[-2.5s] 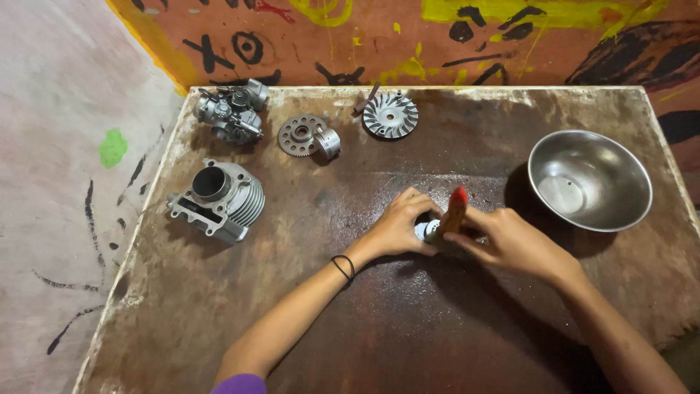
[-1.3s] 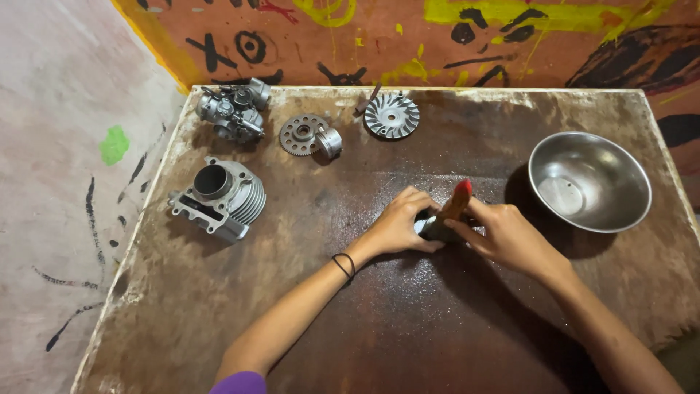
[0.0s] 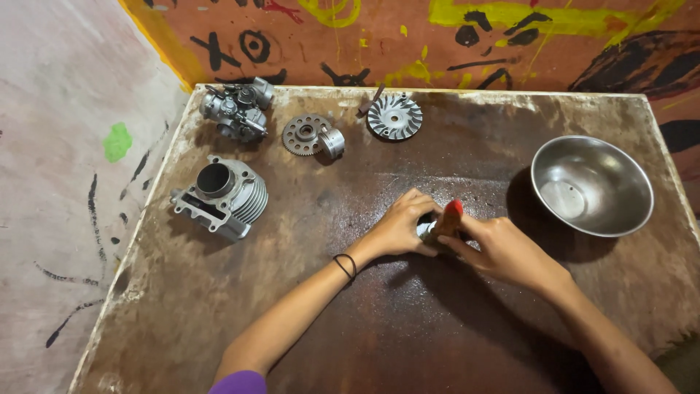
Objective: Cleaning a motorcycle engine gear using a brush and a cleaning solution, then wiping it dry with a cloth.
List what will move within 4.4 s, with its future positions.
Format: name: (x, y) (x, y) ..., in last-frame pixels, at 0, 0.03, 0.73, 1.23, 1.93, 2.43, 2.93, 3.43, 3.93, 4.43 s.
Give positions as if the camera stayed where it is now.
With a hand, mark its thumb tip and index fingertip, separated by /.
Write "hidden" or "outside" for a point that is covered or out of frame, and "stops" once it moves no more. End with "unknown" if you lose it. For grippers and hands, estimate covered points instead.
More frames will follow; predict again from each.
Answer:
yellow paintbrush with red tip: (446, 223) (447, 220) (442, 219) (450, 216) (450, 217) (452, 215) (464, 212) (470, 210) (468, 210) (464, 212)
right hand: (448, 244)/(444, 223) (447, 243)/(445, 222) (443, 238)/(441, 222) (453, 235)/(447, 216) (449, 237)/(444, 220) (455, 234)/(452, 218) (467, 232)/(467, 214) (472, 229)/(471, 212) (471, 229)/(468, 212) (467, 230)/(461, 213)

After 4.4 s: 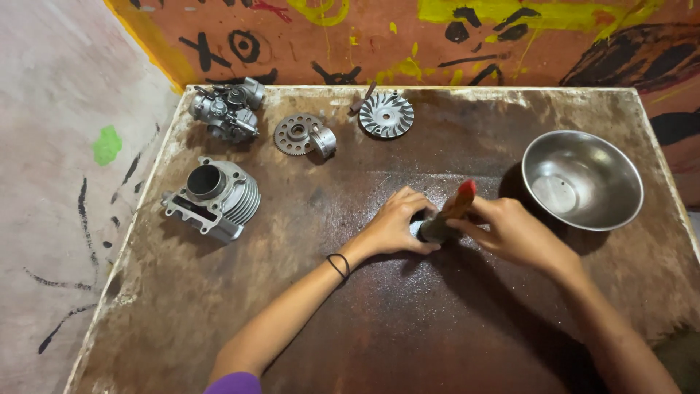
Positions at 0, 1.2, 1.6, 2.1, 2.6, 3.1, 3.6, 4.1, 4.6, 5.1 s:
right hand: (456, 227)/(449, 210) (462, 220)/(455, 204) (457, 228)/(450, 213) (457, 229)/(448, 210) (455, 228)/(448, 210) (445, 233)/(439, 217) (454, 229)/(447, 212) (443, 230)/(438, 213) stops

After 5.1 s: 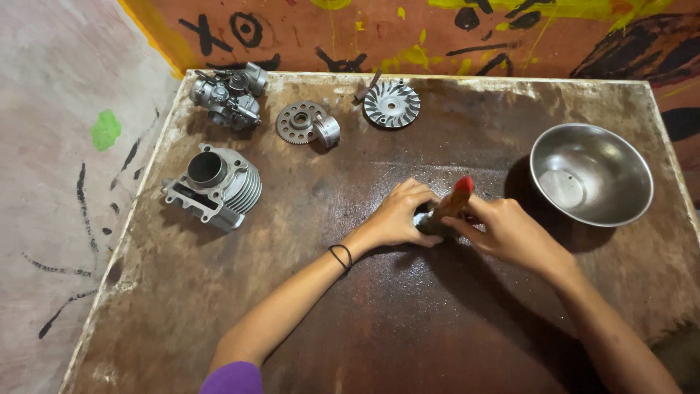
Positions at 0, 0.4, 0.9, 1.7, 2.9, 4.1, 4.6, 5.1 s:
yellow paintbrush with red tip: (451, 205) (452, 200) (456, 203) (463, 199) (637, 154) (664, 154) stops
small solid steel gear: (425, 222) (423, 222) (424, 222) (425, 223) (425, 185) (437, 133) (410, 120) (532, 151)
dark olive cloth: (678, 352) (678, 352) (678, 352) (678, 352) (678, 352) (688, 379) (655, 375) outside
left hand: (436, 243)/(439, 208) (436, 244)/(437, 207) (432, 245)/(438, 208) (434, 243)/(437, 209) (422, 191)/(429, 177) (415, 113)/(467, 111) (375, 108)/(435, 87) (497, 109)/(552, 136)
right hand: (452, 227)/(445, 207) (450, 219)/(453, 203) (450, 230)/(449, 212) (459, 219)/(460, 203) (590, 171)/(602, 148) (587, 368)/(650, 351) (677, 369)/(696, 367) (690, 150)/outside

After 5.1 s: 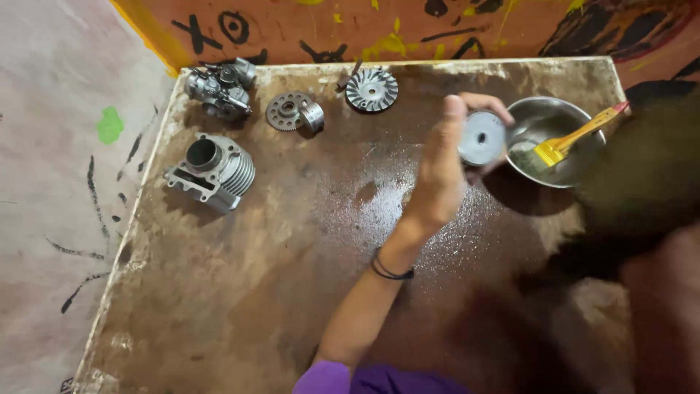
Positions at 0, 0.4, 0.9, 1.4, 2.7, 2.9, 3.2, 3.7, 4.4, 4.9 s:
small solid steel gear: (481, 138) hidden hidden hidden (443, 130) (447, 140) (431, 130) (427, 125) (441, 131) (449, 135)
dark olive cloth: hidden (478, 105) (479, 29) (396, 94) (423, 141) (441, 113) (487, 76) hidden (396, 111) (432, 189)
left hand: (449, 103)/(500, 126) (456, 110)/(485, 83) (433, 91)/(477, 84) (406, 99)/(420, 85) (417, 97)/(458, 132) (423, 96)/(468, 115) (402, 90)/(447, 124) (394, 83)/(443, 120) (441, 172)/(429, 131) (437, 91)/(453, 127)
right hand: (606, 135)/(650, 102) (455, 167)/(482, 141) (469, 139)/(483, 112) (444, 166)/(440, 138) (471, 205)/(461, 171) (478, 185)/(474, 146) (550, 168)/(576, 116) (536, 154)/(554, 108) (436, 180)/(437, 141) (503, 184)/(473, 173)

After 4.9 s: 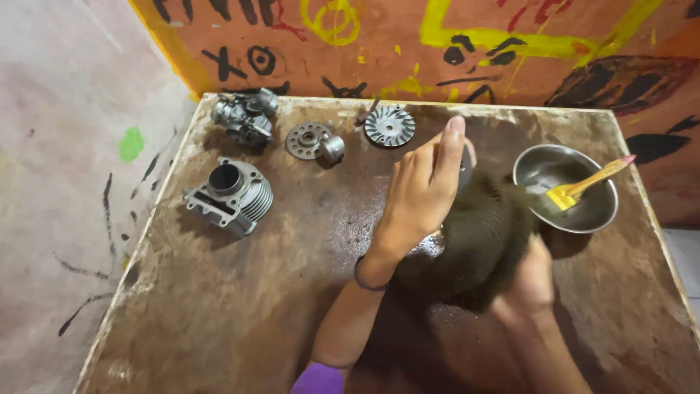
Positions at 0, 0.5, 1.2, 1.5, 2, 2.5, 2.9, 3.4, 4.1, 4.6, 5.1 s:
small solid steel gear: (464, 166) (464, 178) (446, 178) (445, 171) (443, 173) (441, 172) (451, 191) (462, 194) (469, 191) (456, 182) (468, 189)
dark olive cloth: (476, 243) (536, 229) (526, 221) (527, 206) (593, 190) (499, 203) (511, 236) (512, 260) (505, 260) (511, 248) (509, 256)
left hand: (454, 123)/(465, 157) (442, 133)/(474, 165) (411, 124)/(454, 170) (411, 123)/(451, 170) (402, 120)/(451, 173) (411, 127)/(449, 157) (434, 141)/(473, 172) (414, 151)/(465, 213) (422, 133)/(483, 204) (403, 127)/(480, 188) (417, 127)/(491, 197)
right hand: (512, 213)/(480, 200) (478, 258)/(490, 231) (483, 268)/(514, 228) (492, 240)/(504, 208) (659, 209)/(657, 123) (468, 226)/(475, 198) (481, 253)/(490, 226) (496, 280)/(502, 249) (491, 282)/(501, 250) (491, 276)/(492, 247) (496, 290)/(501, 257)

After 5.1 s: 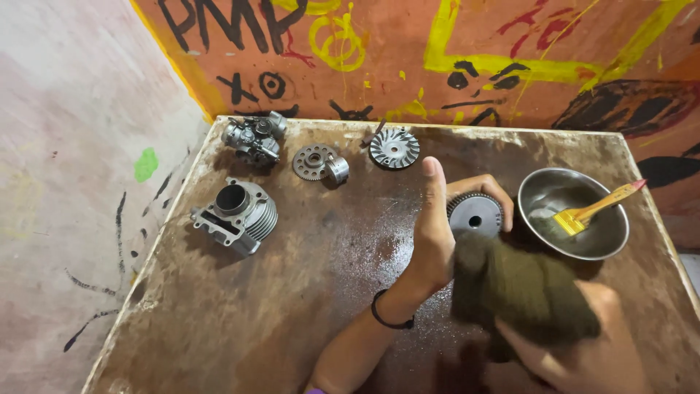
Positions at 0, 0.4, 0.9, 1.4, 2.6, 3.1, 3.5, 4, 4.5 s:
small solid steel gear: (475, 220) (476, 221) (478, 224) (485, 232) (487, 241) (494, 245) (491, 241) (488, 244) (485, 237)
dark olive cloth: (520, 287) (522, 293) (545, 276) (535, 295) (559, 293) (548, 300) (537, 304) (557, 311) (572, 288)
left hand: (424, 161)/(498, 228) (424, 163)/(499, 232) (429, 167)/(503, 231) (439, 172)/(505, 243) (445, 188)/(514, 245) (450, 190)/(512, 257) (438, 186)/(507, 258) (436, 190)/(508, 256) (436, 184)/(516, 237)
right hand: (507, 321)/(511, 287) (511, 325)/(510, 284) (507, 328)/(510, 283) (515, 318)/(518, 273) (532, 320)/(535, 272) (520, 327)/(528, 277) (515, 342)/(517, 293) (537, 333)/(541, 279) (540, 315)/(544, 269)

